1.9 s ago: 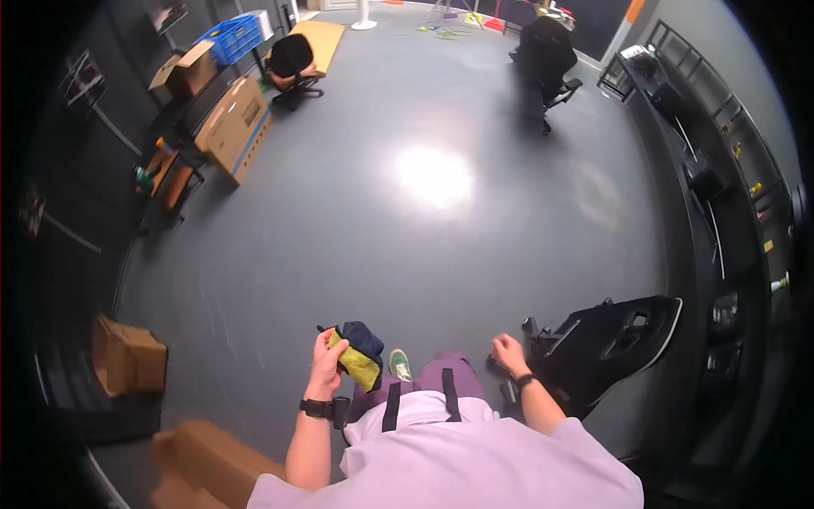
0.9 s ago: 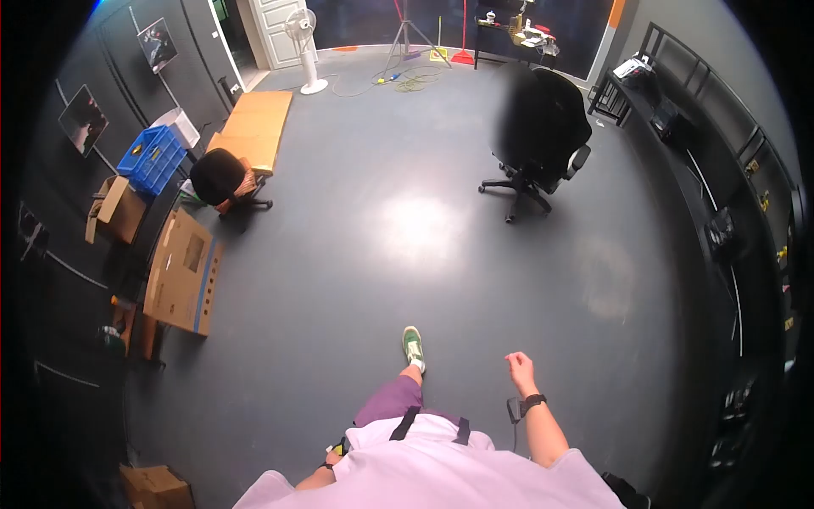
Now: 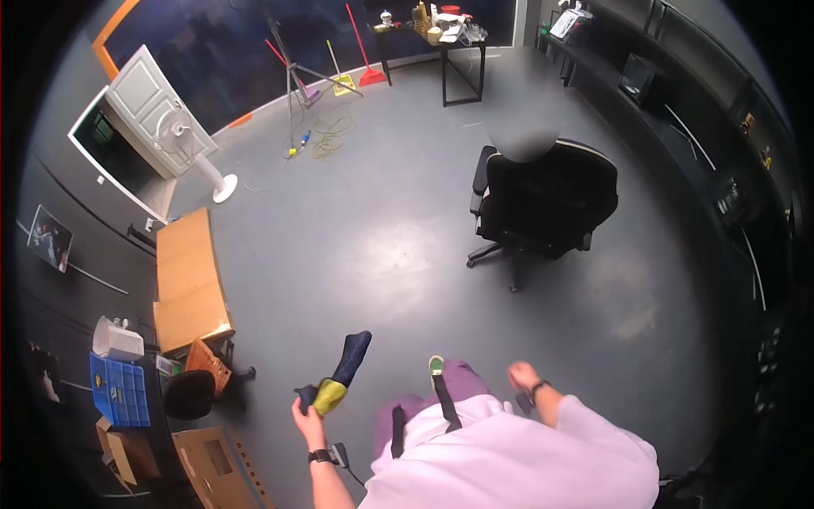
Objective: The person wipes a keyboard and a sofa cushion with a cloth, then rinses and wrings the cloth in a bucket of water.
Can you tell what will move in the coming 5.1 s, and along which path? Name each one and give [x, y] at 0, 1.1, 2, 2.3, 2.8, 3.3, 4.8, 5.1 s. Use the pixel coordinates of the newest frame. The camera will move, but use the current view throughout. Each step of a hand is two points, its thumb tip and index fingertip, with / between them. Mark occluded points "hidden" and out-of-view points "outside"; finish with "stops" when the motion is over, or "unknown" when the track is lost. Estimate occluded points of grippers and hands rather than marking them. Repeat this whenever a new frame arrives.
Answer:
yellow and navy cloth: [340, 378] [386, 73] [475, 28] [500, 25] [527, 11] [521, 3] outside outside
left hand: [310, 407]/[302, 399] [366, 72]/[364, 71] [456, 23]/[456, 22] [484, 19]/[483, 21] [522, 10]/[522, 12] [520, 3]/[521, 3] outside outside
right hand: [508, 373]/[507, 377] [396, 92]/[394, 85] [492, 30]/[493, 32] [514, 28]/[514, 30] [523, 9]/[525, 10] [524, 5]/[522, 3] outside outside

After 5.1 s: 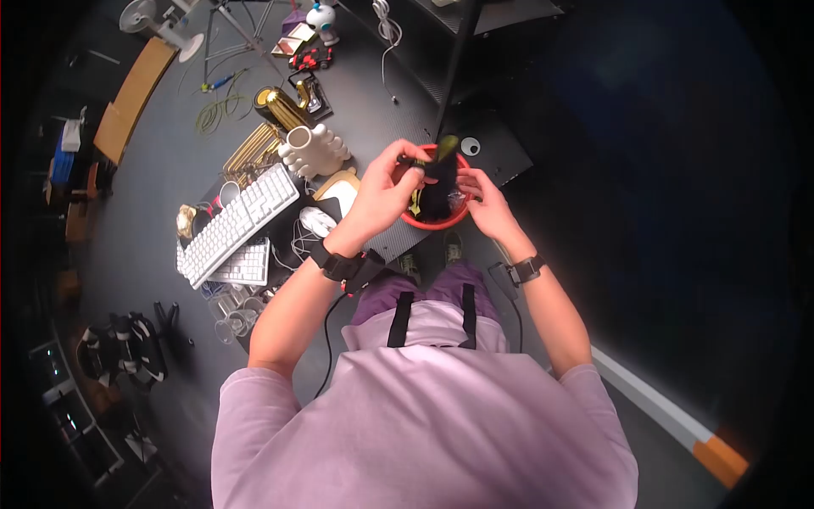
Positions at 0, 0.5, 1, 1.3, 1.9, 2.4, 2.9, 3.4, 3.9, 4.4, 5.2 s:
yellow and navy cloth: [436, 176] [430, 182] [434, 189] [436, 195] [436, 186] [440, 177] [440, 193] [441, 203] [439, 230] [434, 214] [448, 201]
left hand: [420, 172]/[425, 162] [434, 211]/[425, 193] [427, 203]/[428, 184] [427, 191]/[427, 180] [440, 202]/[434, 182] [445, 180]/[433, 175] [455, 190]/[443, 194] [461, 213]/[444, 218] [458, 251]/[437, 253] [412, 232]/[422, 181] [414, 155]/[430, 162]
right hand: [466, 202]/[457, 174] [449, 206]/[443, 163] [444, 199]/[438, 183] [443, 188]/[445, 181] [449, 194]/[449, 169] [436, 162]/[411, 182] [422, 171]/[422, 176] [422, 174]/[423, 183] [420, 173]/[426, 181] [434, 184]/[422, 196] [455, 198]/[443, 207]

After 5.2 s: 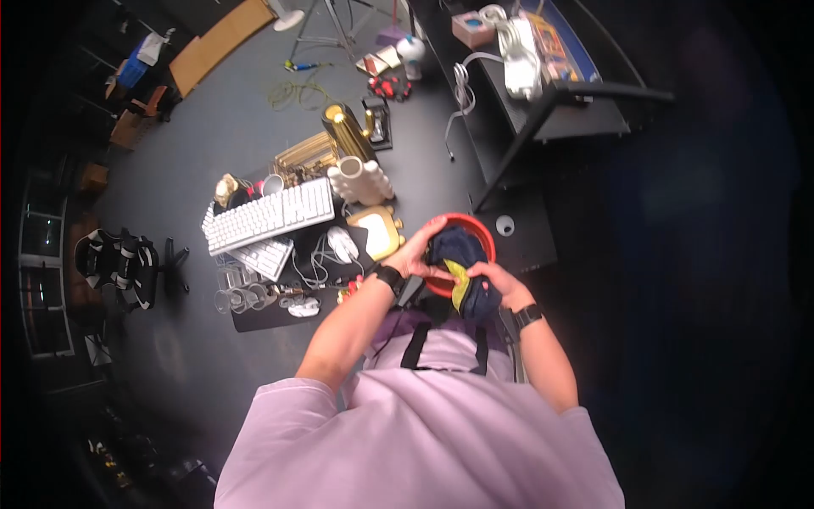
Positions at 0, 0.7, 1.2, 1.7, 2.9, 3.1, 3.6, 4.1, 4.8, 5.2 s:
yellow and navy cloth: [462, 271] [474, 246] [469, 261] [460, 249] [462, 253] [463, 253] [453, 257] [443, 256] [473, 238] [484, 259]
left hand: [446, 220]/[459, 229] [479, 247]/[484, 230] [465, 265]/[466, 256] [445, 226]/[444, 237] [452, 238]/[450, 239] [443, 233]/[450, 236] [457, 237]/[462, 244] [469, 240]/[462, 249] [456, 214]/[452, 217] [477, 279]/[478, 271]
right hand: [468, 272]/[456, 275] [496, 252]/[482, 242] [478, 231]/[468, 237] [474, 236]/[486, 247] [480, 231]/[494, 242] [480, 232]/[495, 243] [461, 245]/[479, 257] [444, 284]/[450, 284] [496, 240]/[502, 223] [489, 232]/[466, 235]

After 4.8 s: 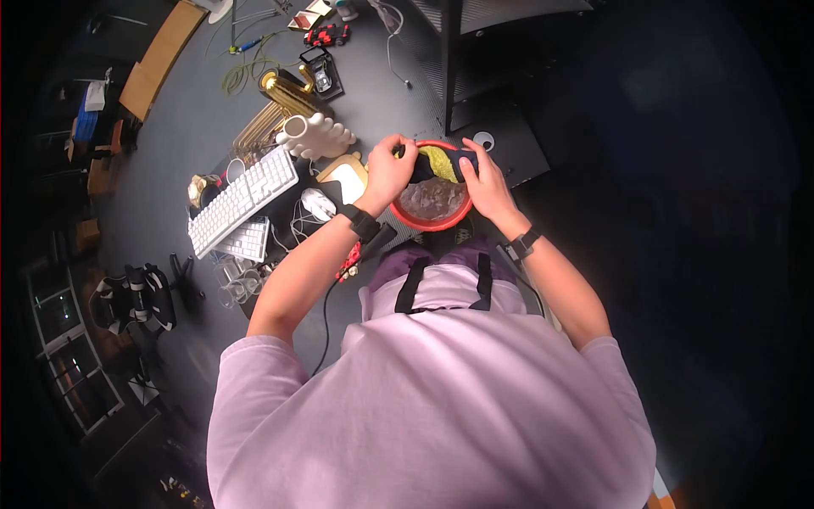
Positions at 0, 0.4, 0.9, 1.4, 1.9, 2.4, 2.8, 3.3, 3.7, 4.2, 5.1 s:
yellow and navy cloth: [436, 164] [450, 185] [437, 186] [426, 187] [420, 187] [435, 185] [432, 192] [426, 192] [427, 189] [413, 221] [252, 411]
left hand: [411, 143]/[409, 147] [444, 211]/[440, 202] [410, 155]/[420, 170] [441, 159]/[445, 170] [452, 164]/[458, 172] [461, 170]/[453, 180] [451, 174]/[453, 184] [451, 162]/[446, 172] [452, 154]/[439, 171] [387, 193]/[388, 214] [254, 425]/[254, 420]
right hand: [462, 161]/[467, 141] [452, 153]/[429, 163] [452, 141]/[457, 157] [421, 159]/[436, 173] [417, 207]/[433, 210] [418, 239]/[430, 232] [416, 242]/[421, 237] [414, 236]/[416, 233] [420, 234]/[421, 232] [430, 235]/[424, 207] [250, 412]/[249, 403]

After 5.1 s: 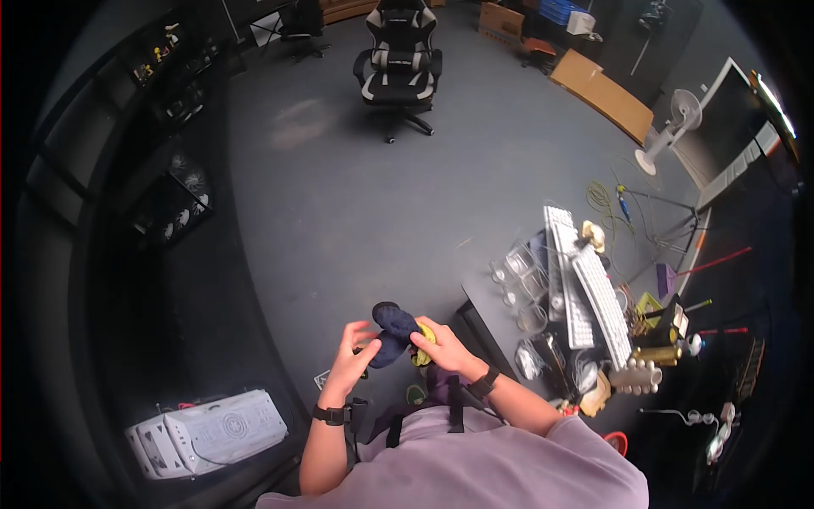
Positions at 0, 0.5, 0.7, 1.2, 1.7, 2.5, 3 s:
yellow and navy cloth: [399, 333] [389, 176] [389, 139] [430, 64] [481, 46] [493, 13] outside
left hand: [380, 341]/[372, 326] [369, 172]/[373, 165] [376, 130]/[379, 129] [421, 57]/[424, 57] [478, 33]/[482, 34] [483, 6]/[484, 6] outside
right hand: [408, 338]/[407, 326] [408, 177]/[401, 177] [404, 138]/[399, 134] [440, 72]/[440, 71] [483, 58]/[484, 57] [500, 18]/[503, 21] outside

